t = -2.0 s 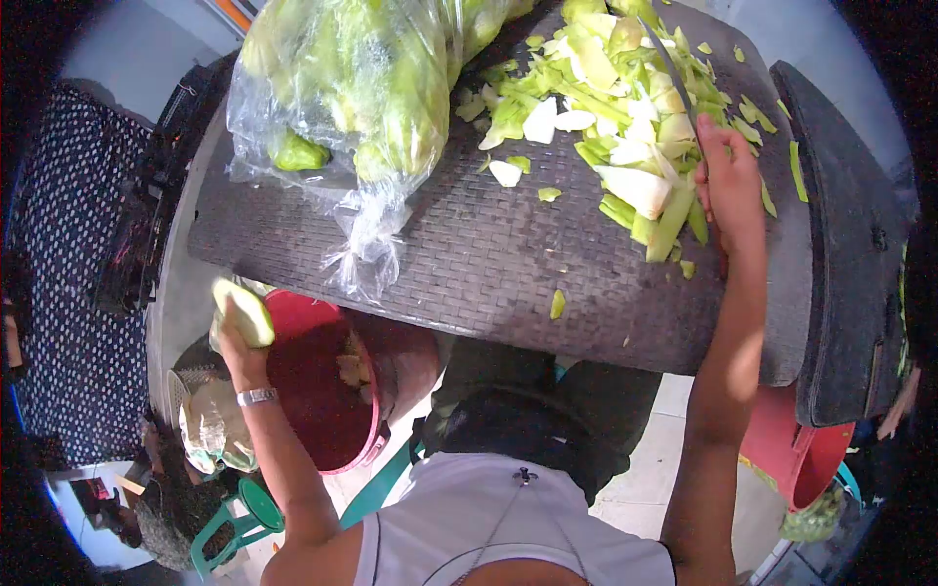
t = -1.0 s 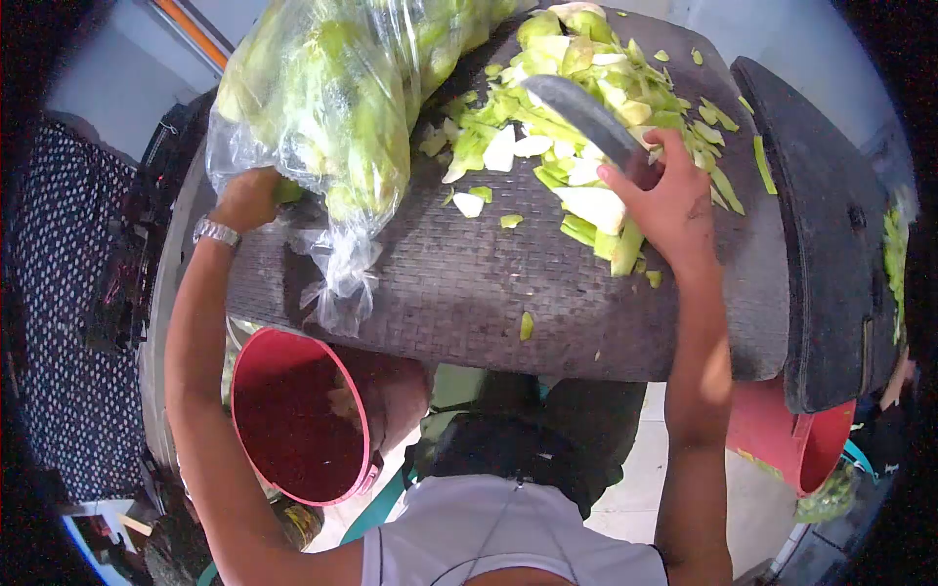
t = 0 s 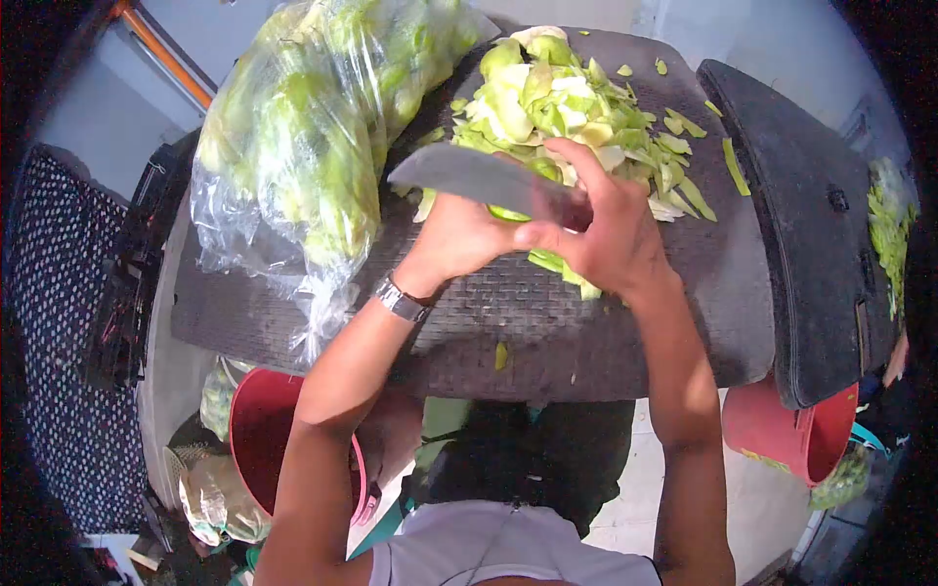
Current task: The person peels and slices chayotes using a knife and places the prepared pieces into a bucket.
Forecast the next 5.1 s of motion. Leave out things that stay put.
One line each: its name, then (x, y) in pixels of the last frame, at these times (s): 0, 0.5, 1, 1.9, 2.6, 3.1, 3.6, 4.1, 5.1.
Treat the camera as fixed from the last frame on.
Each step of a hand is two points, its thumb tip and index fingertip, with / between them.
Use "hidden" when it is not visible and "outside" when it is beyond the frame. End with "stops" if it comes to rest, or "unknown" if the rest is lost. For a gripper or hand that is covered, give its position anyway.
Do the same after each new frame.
large knife with reddish wooden handle: (525, 192) (524, 192) (582, 154) (493, 223) (474, 263) (492, 212) (471, 250) (491, 219) (511, 193)
green chayote with a brown scar: (509, 198) (526, 213) (493, 203) (490, 199) (487, 201) (488, 213) (489, 200) (492, 209) (492, 222)
left hand: (550, 233)/(541, 197) (541, 260)/(547, 201) (477, 153)/(500, 159) (444, 166)/(491, 163) (428, 158)/(492, 161) (429, 167)/(482, 166) (432, 162)/(499, 152) (438, 168)/(490, 163) (441, 164)/(484, 163)
right hand: (520, 230)/(552, 145) (520, 226)/(548, 174) (600, 151)/(611, 159) (485, 262)/(540, 232) (465, 301)/(507, 227) (493, 259)/(542, 226) (473, 291)/(519, 240) (493, 260)/(550, 231) (520, 234)/(572, 221)

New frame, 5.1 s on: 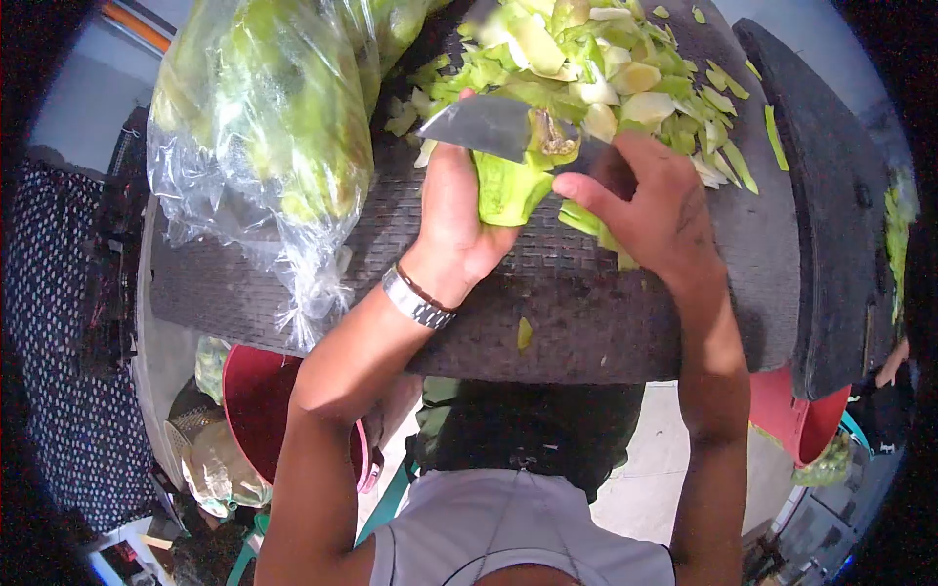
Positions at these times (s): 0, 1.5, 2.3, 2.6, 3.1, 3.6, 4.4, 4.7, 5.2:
large knife with reddish wooden handle: (547, 139) (636, 111) (512, 228) (535, 165) (582, 138) (619, 92) (567, 169) (632, 60) (505, 173)
green chayote with a brown scar: (516, 171) (549, 179) (519, 152) (492, 148) (537, 173) (537, 154) (536, 164) (532, 157) (527, 143)
left hand: (455, 98)/(513, 99) (543, 138)/(564, 112) (475, 98)/(531, 90) (461, 87)/(519, 99) (584, 194)/(560, 115) (486, 90)/(572, 131) (507, 101)/(559, 159) (491, 94)/(561, 140) (479, 93)/(548, 119)
right hand: (558, 193)/(621, 182) (636, 125)/(694, 136) (518, 254)/(572, 227) (558, 218)/(584, 228) (579, 189)/(633, 171) (617, 135)/(634, 159) (557, 215)/(616, 174) (629, 110)/(640, 84) (512, 224)/(590, 182)

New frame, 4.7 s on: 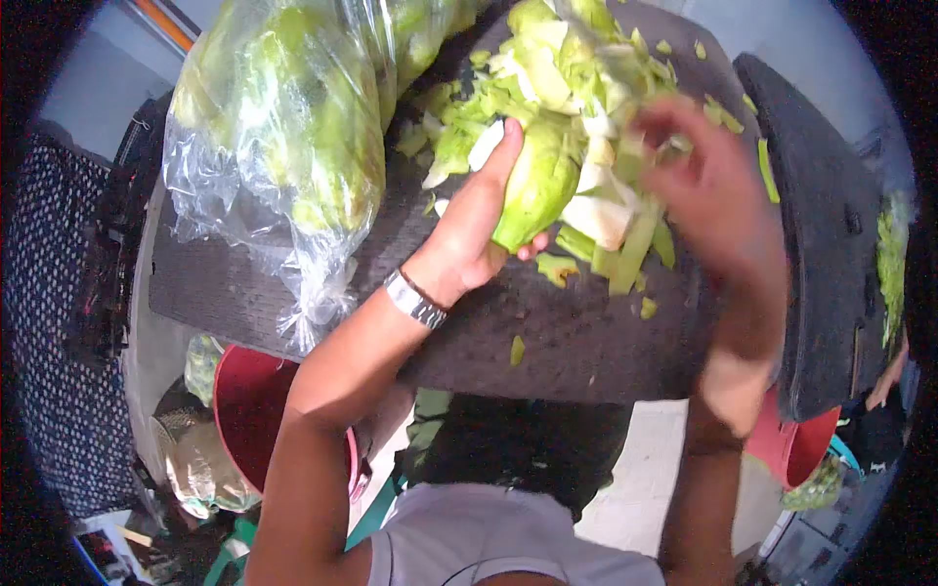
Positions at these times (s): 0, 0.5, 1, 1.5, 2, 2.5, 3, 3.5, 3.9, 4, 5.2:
large knife with reddish wooden handle: (633, 100) (512, 199) (544, 167) (634, 116) (544, 202) (539, 206) (555, 170) (611, 114) (618, 108) (613, 110) (595, 123)
green chayote with a brown scar: (536, 185) (532, 171) (530, 177) (530, 169) (537, 168) (536, 169) (538, 184) (552, 194) (486, 144) (508, 158) (534, 171)
left hand: (503, 124)/(563, 171) (491, 123)/(552, 150) (478, 112)/(549, 151) (546, 155)/(549, 145) (557, 206)/(528, 138) (543, 198)/(519, 141) (575, 220)/(546, 160) (588, 231)/(536, 138) (518, 164)/(527, 98) (544, 185)/(540, 118) (554, 203)/(514, 132)
right hand: (627, 147)/(639, 122) (516, 246)/(589, 210) (556, 211)/(620, 183) (636, 135)/(670, 172) (549, 236)/(612, 202) (548, 241)/(609, 204) (576, 211)/(628, 199) (628, 145)/(653, 170) (631, 129)/(651, 171) (624, 134)/(648, 172) (607, 149)/(643, 175)

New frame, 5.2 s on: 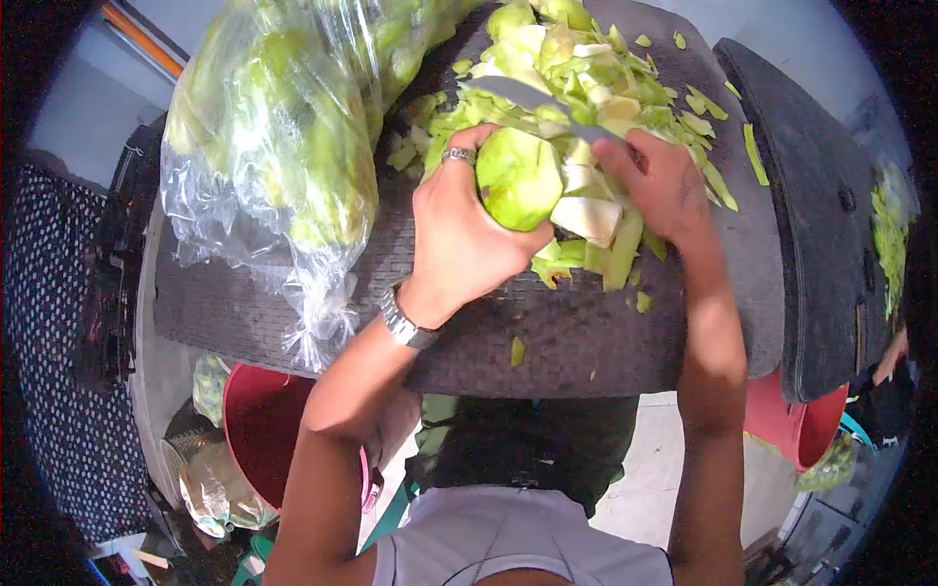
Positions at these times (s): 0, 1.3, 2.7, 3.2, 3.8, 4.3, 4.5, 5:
large knife with reddish wooden handle: (576, 125) (513, 209) (494, 223) (489, 226) (548, 137) (514, 174) (510, 190) (611, 99)
green chayote with a brown scar: (517, 177) (501, 158) (486, 162) (482, 162) (484, 168) (495, 167) (508, 174) (493, 177)
left hand: (539, 207)/(496, 141) (462, 134)/(515, 127) (437, 128)/(513, 128) (427, 128)/(511, 126) (427, 129)/(492, 115) (436, 138)/(478, 127) (462, 149)/(482, 136) (447, 129)/(519, 132)
right hand: (589, 149)/(627, 171) (513, 240)/(578, 209) (503, 258)/(551, 204) (499, 263)/(557, 217) (558, 170)/(609, 172) (522, 206)/(585, 202) (522, 225)/(574, 201) (612, 128)/(652, 148)

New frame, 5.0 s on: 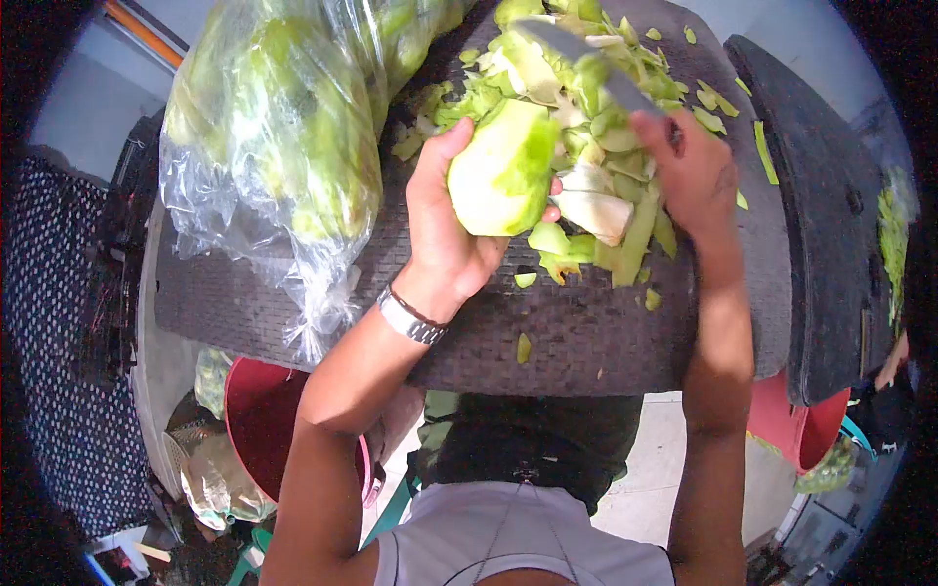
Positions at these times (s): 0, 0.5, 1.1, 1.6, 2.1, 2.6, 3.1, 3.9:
large knife with reddish wooden handle: (624, 91) (636, 137) (507, 201) (502, 210) (508, 205) (561, 131) (500, 226) (523, 178)
left hand: (455, 118)/(530, 122) (498, 133)/(518, 131) (458, 134)/(507, 131) (457, 121)/(514, 123) (456, 119)/(512, 121) (460, 123)/(510, 121) (457, 122)/(521, 122) (457, 120)/(514, 124)
right hand: (625, 120)/(665, 142) (657, 95)/(619, 179) (520, 240)/(580, 210) (511, 249)/(575, 212) (528, 233)/(582, 203) (568, 176)/(626, 173) (510, 269)/(568, 209) (532, 226)/(594, 194)

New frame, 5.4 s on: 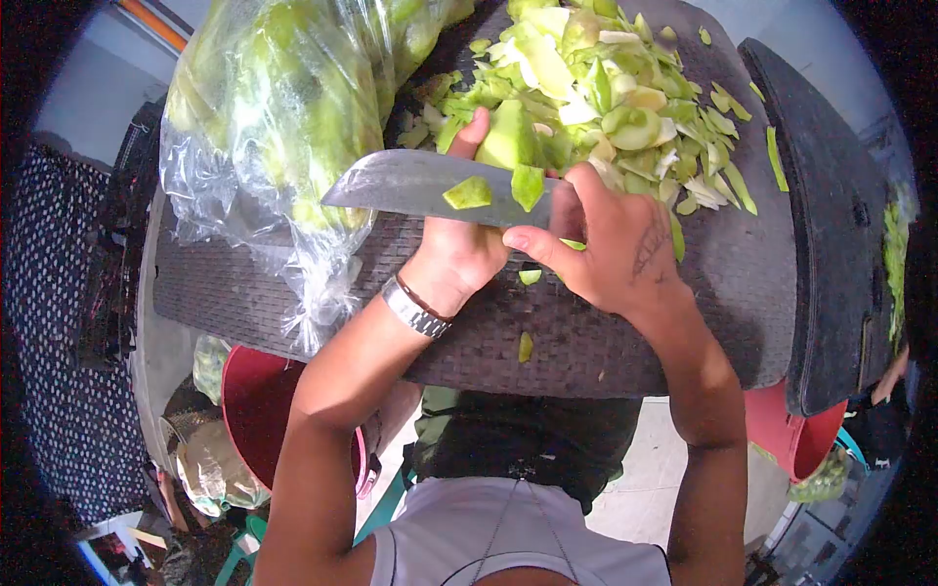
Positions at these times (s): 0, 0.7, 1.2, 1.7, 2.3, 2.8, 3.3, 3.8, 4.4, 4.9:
large knife with reddish wooden handle: (507, 196) (525, 169) (585, 114) (532, 171) (575, 95) (500, 216) (588, 93) (499, 219) (494, 242) (510, 216)
green chayote with a brown scar: (507, 152) (512, 161) (517, 170) (523, 168) (512, 165) (504, 159) (508, 165) (510, 159) (512, 168) (516, 169)
left hand: (472, 116)/(535, 133) (452, 115)/(517, 120) (469, 108)/(545, 132) (482, 135)/(513, 123) (471, 114)/(532, 118) (468, 116)/(533, 136) (479, 117)/(523, 124) (474, 123)/(536, 142) (490, 110)/(542, 141) (503, 123)/(548, 135)
right hand: (517, 238)/(579, 215) (531, 220)/(590, 198) (584, 157)/(633, 166) (532, 215)/(593, 198) (584, 155)/(617, 173) (509, 248)/(576, 213) (556, 172)/(613, 176) (493, 264)/(559, 215) (492, 285)/(557, 211) (509, 262)/(579, 200)

